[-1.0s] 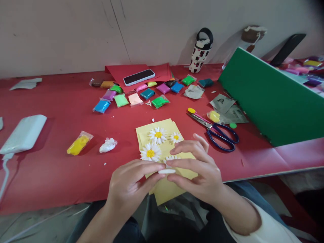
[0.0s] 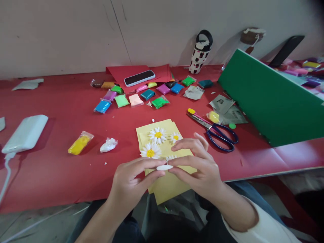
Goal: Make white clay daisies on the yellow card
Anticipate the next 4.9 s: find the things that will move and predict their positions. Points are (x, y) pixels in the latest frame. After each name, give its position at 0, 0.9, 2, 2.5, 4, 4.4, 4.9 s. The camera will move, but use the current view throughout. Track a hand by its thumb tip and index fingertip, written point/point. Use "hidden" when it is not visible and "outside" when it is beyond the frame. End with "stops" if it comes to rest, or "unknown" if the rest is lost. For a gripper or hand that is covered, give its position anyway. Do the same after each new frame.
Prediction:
left hand: (165, 169)/(165, 163) (165, 169)/(165, 163) (166, 170)/(164, 167) (165, 172)/(164, 159) (160, 171)/(159, 169) stops
right hand: (170, 164)/(170, 164) (170, 165)/(168, 166) (169, 167)/(168, 168) (172, 164)/(171, 168) (175, 168)/(175, 169) stops

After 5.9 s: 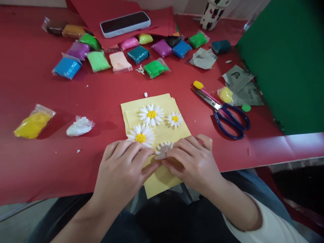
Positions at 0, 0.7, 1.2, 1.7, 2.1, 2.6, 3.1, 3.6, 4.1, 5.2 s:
white clay in plastic wrapper: (80, 127) (80, 127) (80, 127) (87, 126) (95, 127) (131, 152) (122, 154) (90, 126) (84, 129) (84, 129)
small piece of white clay: hidden hidden hidden hidden hidden hidden (142, 155) (182, 122) hidden hidden
left hand: (158, 159)/(152, 154) (150, 163)/(143, 150) (161, 159)/(155, 135) (90, 131)/(84, 113) (100, 135)/(87, 106) (132, 159)/(119, 112) (116, 155)/(104, 111) (88, 134)/(89, 110) (84, 137)/(140, 103) (42, 136)/(103, 99)
right hand: (166, 156)/(169, 157) (202, 134)/(202, 123) (185, 141)/(177, 132) (201, 127)/(193, 120) (183, 136)/(170, 133) (135, 153)/(134, 151) (146, 151)/(148, 154) (182, 123)/(170, 120) (119, 198)/(85, 200) (102, 239)/(94, 199)

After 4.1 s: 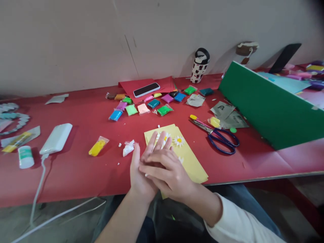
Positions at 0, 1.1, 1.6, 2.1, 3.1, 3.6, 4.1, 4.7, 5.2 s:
small piece of white clay: hidden hidden hidden hidden (167, 164) (166, 157) hidden hidden (196, 136)
left hand: (139, 146)/(159, 132) (121, 148)/(144, 131) (123, 148)/(146, 133) (125, 149)/(146, 132) (165, 161)/(167, 154) (167, 160)/(166, 151) (168, 154)/(168, 153) (168, 156)/(168, 157) (130, 152)/(128, 139)
right hand: (152, 174)/(140, 171) (144, 196)/(139, 178) (144, 193)/(139, 177) (144, 191)/(139, 174) (166, 155)/(161, 161) (169, 157)/(166, 157) (169, 156)/(166, 154) (165, 158)/(164, 155) (192, 139)/(195, 137)

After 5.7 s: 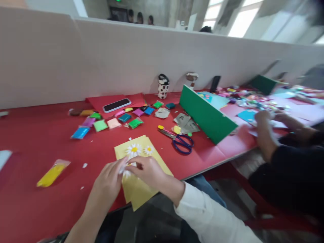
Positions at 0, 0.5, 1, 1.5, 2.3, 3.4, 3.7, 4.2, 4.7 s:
white clay in plastic wrapper: (124, 167) (106, 172) (85, 178) stops
small piece of white clay: (156, 146) (152, 147) (149, 148) (132, 159) hidden hidden (114, 182) (116, 184) (117, 186)
right hand: (127, 167)/(126, 165) (155, 143)/(153, 147) (148, 153)/(150, 154) (130, 156)/(129, 157) (121, 175)/(111, 172) (112, 208)/(105, 191) (113, 204)/(107, 186) (115, 202)/(109, 184) (118, 197)/(115, 183)

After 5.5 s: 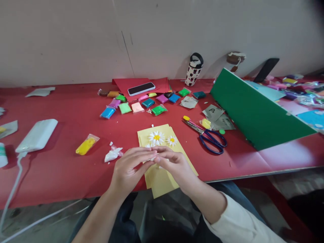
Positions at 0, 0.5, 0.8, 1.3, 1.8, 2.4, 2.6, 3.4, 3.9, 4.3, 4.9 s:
left hand: (154, 161)/(159, 155) (157, 165)/(163, 156) (157, 165)/(164, 156) (157, 164)/(162, 156) (154, 161)/(157, 154) (154, 162)/(156, 159) (158, 168)/(158, 154) (161, 161)/(162, 163) stops

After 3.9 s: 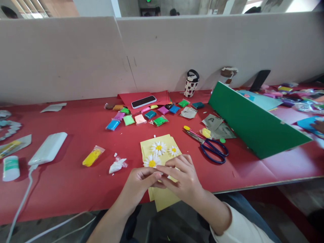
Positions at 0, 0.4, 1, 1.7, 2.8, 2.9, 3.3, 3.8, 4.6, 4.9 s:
small piece of white clay: hidden hidden hidden (159, 169) (158, 174) hidden hidden hidden (165, 174) (165, 173)
left hand: (163, 173)/(165, 175) (164, 174)/(166, 176) (163, 172)/(167, 174) (158, 173)/(159, 165) (164, 177)/(164, 166) (164, 173)/(166, 172) (163, 173)/(166, 175) (164, 174)/(167, 176) (163, 170)/(164, 175) (162, 170)/(165, 176)
right hand: (160, 174)/(157, 169) (160, 173)/(156, 171) (160, 171)/(155, 169) (163, 169)/(161, 167) (164, 171)/(162, 174) (164, 171)/(161, 173) (162, 173)/(160, 173) (161, 174)/(159, 174) (162, 172)/(159, 168) (161, 173)/(159, 172)

